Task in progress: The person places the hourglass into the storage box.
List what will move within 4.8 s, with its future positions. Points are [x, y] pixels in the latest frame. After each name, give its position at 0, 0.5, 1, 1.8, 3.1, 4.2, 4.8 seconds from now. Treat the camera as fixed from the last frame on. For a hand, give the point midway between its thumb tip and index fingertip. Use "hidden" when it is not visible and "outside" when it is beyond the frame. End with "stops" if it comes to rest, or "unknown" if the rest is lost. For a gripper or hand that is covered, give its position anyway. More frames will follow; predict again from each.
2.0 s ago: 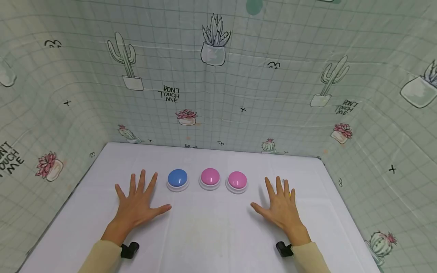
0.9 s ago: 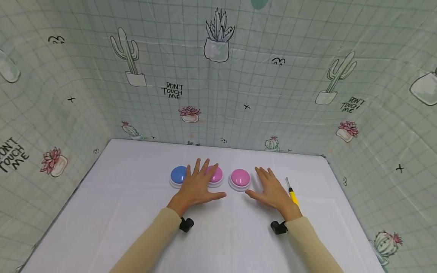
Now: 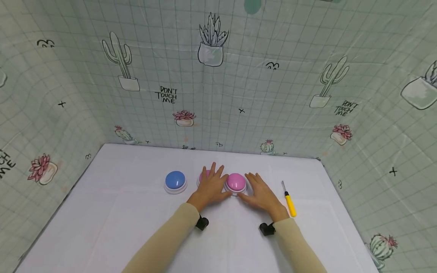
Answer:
pink dome button with white base: [236, 183] [236, 183] [237, 187] [239, 208] [238, 220] [230, 219] [226, 214]
left hand: [232, 183] [231, 183] [232, 187] [233, 208] [232, 219] [225, 216] [222, 212]
right hand: [243, 184] [241, 184] [242, 189] [244, 208] [243, 219] [237, 215] [233, 214]

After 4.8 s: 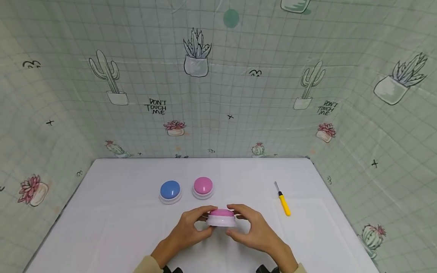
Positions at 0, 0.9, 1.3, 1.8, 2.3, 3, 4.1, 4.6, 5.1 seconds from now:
small white battery cover: hidden hidden hidden [225, 214] [223, 212] [222, 213] [222, 212] [228, 223] [231, 213]

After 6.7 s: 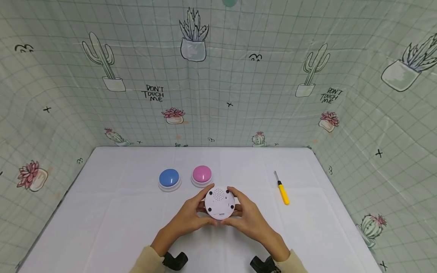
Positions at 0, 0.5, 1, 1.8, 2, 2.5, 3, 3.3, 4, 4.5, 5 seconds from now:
pink dome button with white base: [220, 203] [216, 203] [216, 203] [215, 207] [213, 209] [211, 209] [211, 209] [211, 210] [213, 207] [212, 207] [211, 211]
right hand: [226, 204] [224, 202] [222, 205] [220, 212] [220, 213] [218, 215] [219, 215] [221, 212] [222, 211] [223, 212] [230, 207]

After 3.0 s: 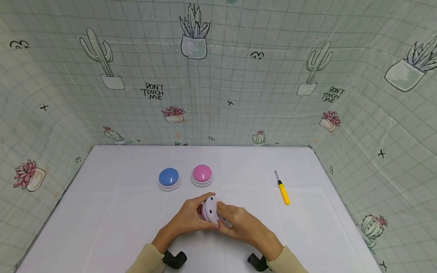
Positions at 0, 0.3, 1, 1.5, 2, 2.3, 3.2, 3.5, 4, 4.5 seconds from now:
small white battery cover: [218, 215] [216, 212] [215, 208] [216, 209] [221, 207] [234, 205] [251, 202] stops
right hand: [219, 215] [221, 212] [222, 211] [223, 212] [230, 207] [243, 204] [257, 198] [257, 199] [269, 187] [283, 184]

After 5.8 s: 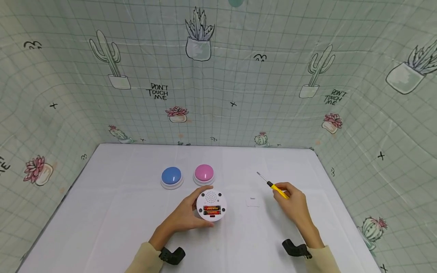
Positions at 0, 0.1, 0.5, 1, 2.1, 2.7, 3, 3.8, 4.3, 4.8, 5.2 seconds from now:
yellow-handled screwdriver: [274, 187] [269, 188] [249, 203] [240, 210] [239, 207] [239, 206] [241, 205] [239, 206] [240, 205] [238, 208] [236, 208]
right hand: [275, 189] [269, 190] [251, 204] [246, 211] [240, 212] [240, 212] [241, 212] [240, 212] [242, 211] [240, 215] [239, 215]

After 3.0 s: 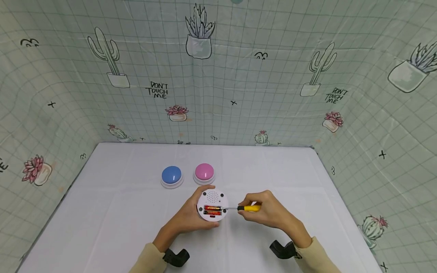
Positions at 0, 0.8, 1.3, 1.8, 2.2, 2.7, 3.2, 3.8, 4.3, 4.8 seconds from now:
pink dome button with white base: [212, 206] [212, 205] [212, 206] [211, 205] [212, 205] [211, 206] [210, 205] [221, 212] [218, 210] [215, 209]
left hand: [218, 203] [217, 203] [217, 203] [217, 203] [218, 203] [218, 204] [217, 203] [226, 209] [224, 209] [221, 208]

